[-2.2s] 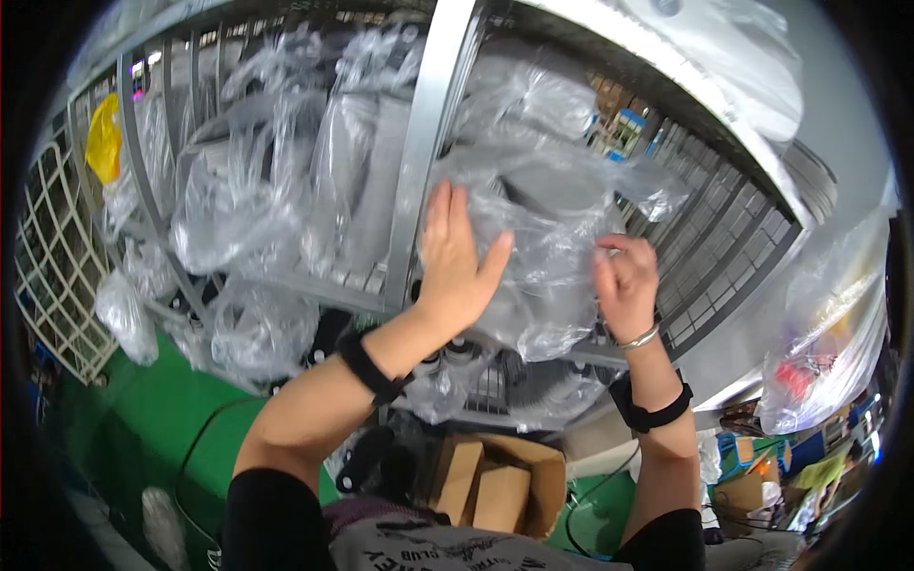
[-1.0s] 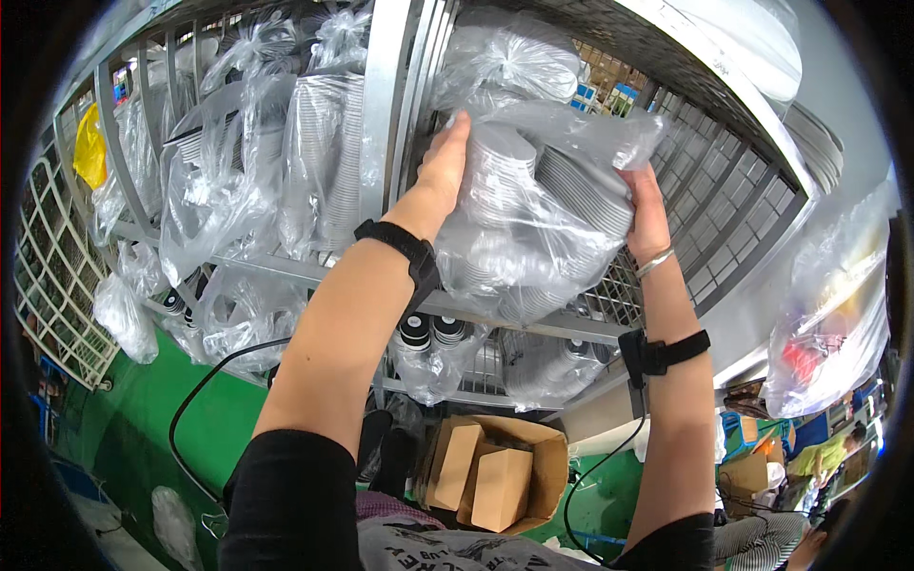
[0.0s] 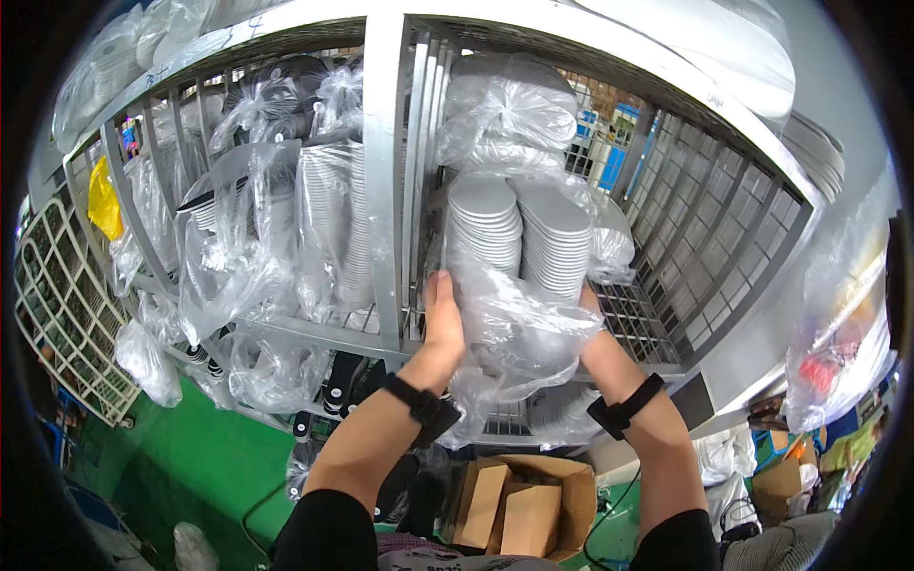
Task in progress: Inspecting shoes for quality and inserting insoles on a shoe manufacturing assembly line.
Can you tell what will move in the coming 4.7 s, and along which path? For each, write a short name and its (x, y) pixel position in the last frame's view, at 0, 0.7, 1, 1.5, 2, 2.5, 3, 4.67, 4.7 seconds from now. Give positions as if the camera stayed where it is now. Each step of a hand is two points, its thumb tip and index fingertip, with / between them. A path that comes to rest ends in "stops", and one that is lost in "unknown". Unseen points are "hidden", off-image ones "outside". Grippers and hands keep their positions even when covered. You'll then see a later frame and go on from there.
clear plastic bag of insoles: (517, 278) (478, 282) (486, 295) (486, 295) (486, 295) (486, 295) (486, 295) hidden hidden
stack of black and grey insoles: (484, 214) (454, 200) (454, 201) (454, 201) (454, 201) (463, 194) (465, 187) (85, 478) (82, 479)
stack of black and grey insoles: (554, 226) (514, 215) (513, 213) (513, 213) (513, 213) (516, 212) (527, 211) (196, 444) (182, 443)
left hand: (449, 273)/(445, 271) (452, 338)/(426, 293) (464, 310)/(447, 260) (449, 212)/(435, 215) (461, 181)/(458, 200) (471, 173)/(448, 187) (466, 154)/(434, 177) (141, 536)/(137, 474) (138, 537)/(130, 481)
right hand: (581, 262)/(545, 262) (529, 281)/(521, 277) (566, 286)/(561, 276) (560, 185)/(549, 198) (527, 200)/(529, 206) (520, 196)/(517, 211) (537, 184)/(528, 189) (232, 461)/(218, 431) (220, 463)/(207, 436)

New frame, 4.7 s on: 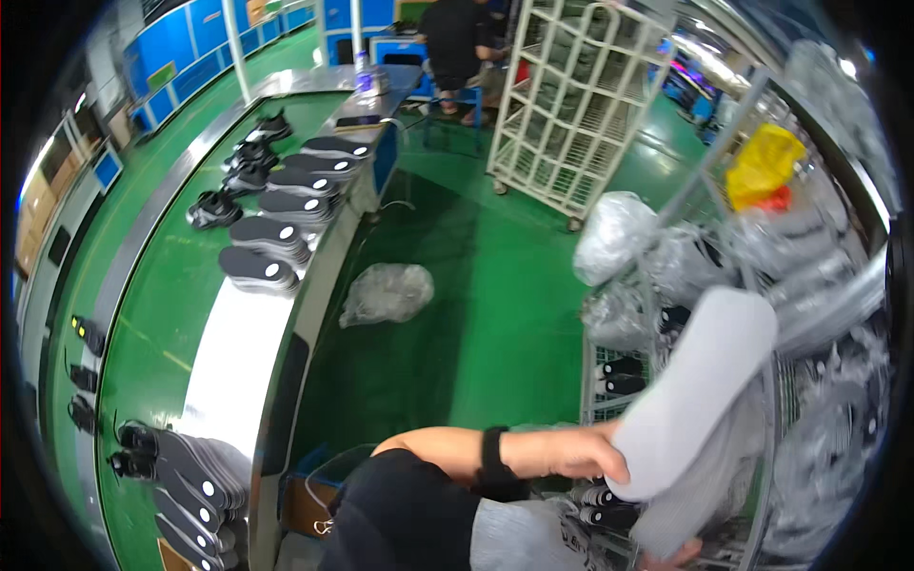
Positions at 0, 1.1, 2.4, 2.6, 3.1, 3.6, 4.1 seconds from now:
stack of black and grey insoles: (694, 393) (423, 250) (243, 369) (250, 371) (226, 330) (222, 266) (226, 188)
stack of black and grey insoles: (707, 478) hidden (258, 197) (263, 224) (259, 224) hidden hidden
left hand: (620, 481)/(672, 437) (425, 269)/(432, 274) (229, 377)/(213, 401) (245, 369)/(236, 398) (226, 316)/(230, 315) (215, 222)/(217, 200) (245, 217)/(244, 206)
right hand: (682, 506)/(688, 466) (471, 299)/(460, 254) (276, 201)/(278, 200) (272, 224)/(280, 224) (274, 247)/(272, 221) (244, 180)/(236, 203) (247, 214)/(257, 149)

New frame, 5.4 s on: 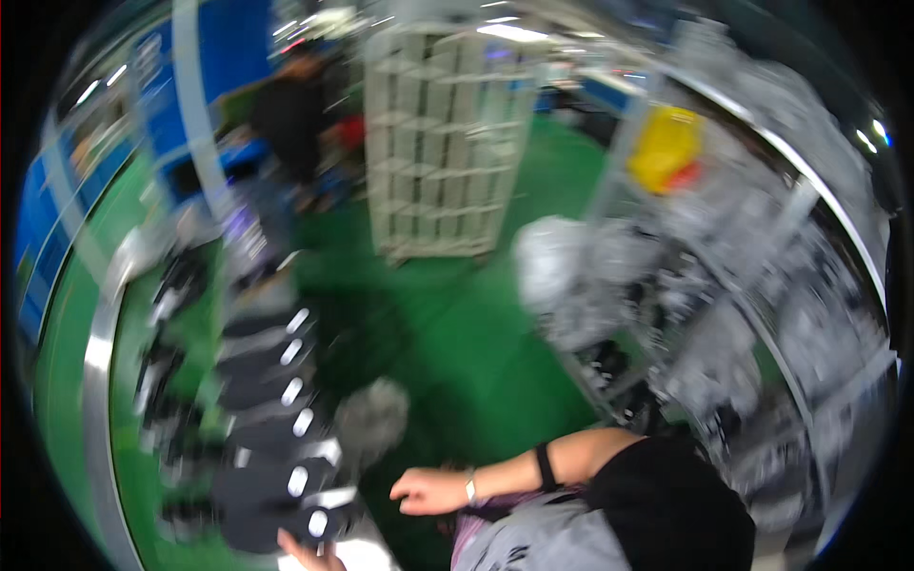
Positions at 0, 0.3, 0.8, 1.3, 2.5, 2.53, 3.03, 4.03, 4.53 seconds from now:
black and grey sneaker: (188, 517) (188, 517) (188, 517) (188, 517) (198, 532) (198, 531) (193, 533) outside outside
black and grey sneaker: (193, 460) (193, 460) (193, 460) (193, 460) (179, 487) (177, 488) (181, 510) outside outside
left hand: (279, 517)/(285, 499) (312, 456)/(307, 443) (370, 543)/(342, 533) outside outside outside outside outside outside
right hand: (409, 505)/(403, 496) (453, 481)/(446, 470) (536, 419)/(521, 415) (507, 478)/(487, 480) (203, 474)/(196, 471) (204, 479)/(194, 476) (201, 513)/(186, 501) (302, 524)/(283, 502) (270, 470)/(249, 446)

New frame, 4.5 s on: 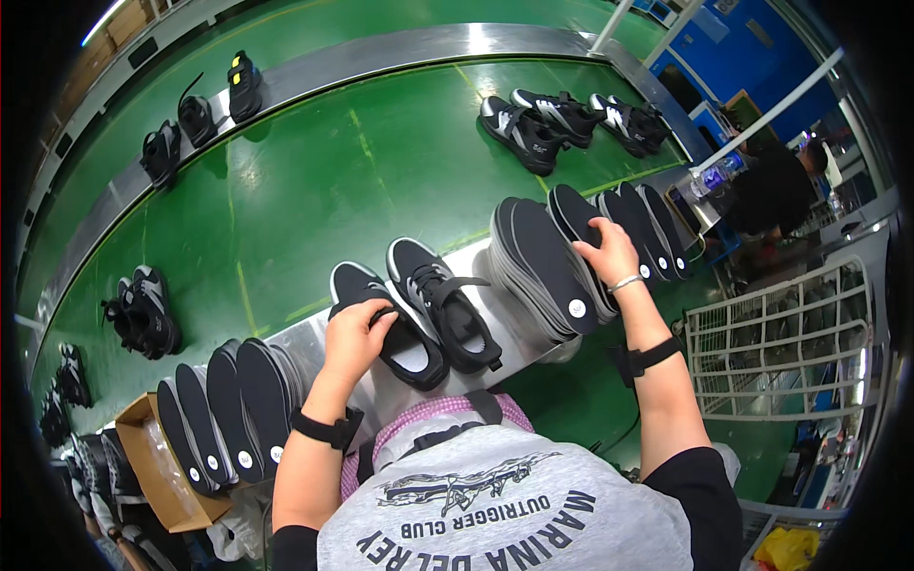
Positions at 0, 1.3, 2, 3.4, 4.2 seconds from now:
black and grey sneaker: (388, 325) (356, 328) (370, 334) (375, 338) (339, 338)
black insole: (580, 226) (398, 335) (408, 344) (392, 369) (392, 369)
left hand: (391, 315)/(386, 304) (391, 297)/(390, 302) (389, 297)/(391, 303) (385, 308)/(393, 312) (167, 406)/(168, 401)
right hand: (576, 248)/(591, 225) (424, 364)/(425, 345) (428, 355)/(430, 350) (402, 326)/(411, 337) (498, 307)/(500, 305)

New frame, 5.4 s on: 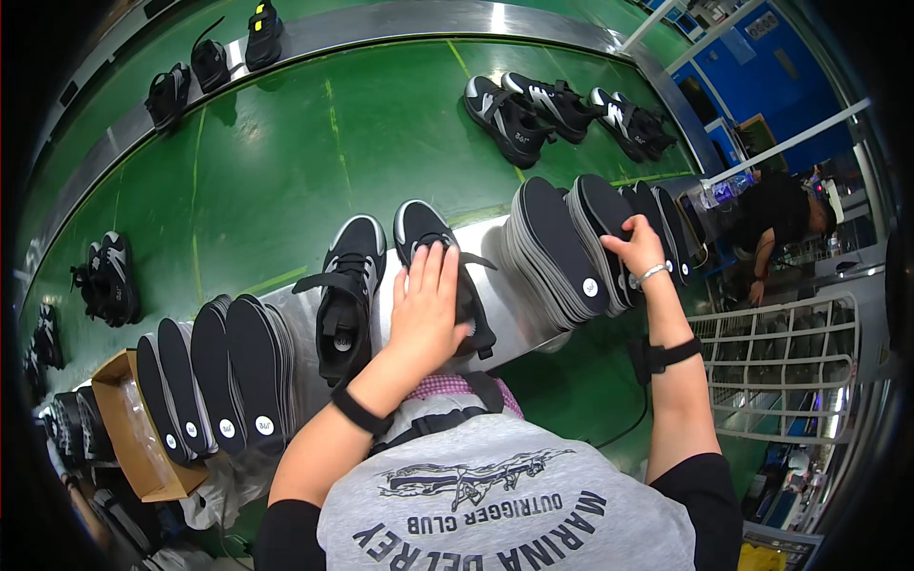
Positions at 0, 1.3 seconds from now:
black insole: (611, 226) (453, 301)
left hand: (459, 320)/(450, 249) (445, 282)/(447, 276)
right hand: (605, 239)/(629, 228) (463, 330)/(464, 325)

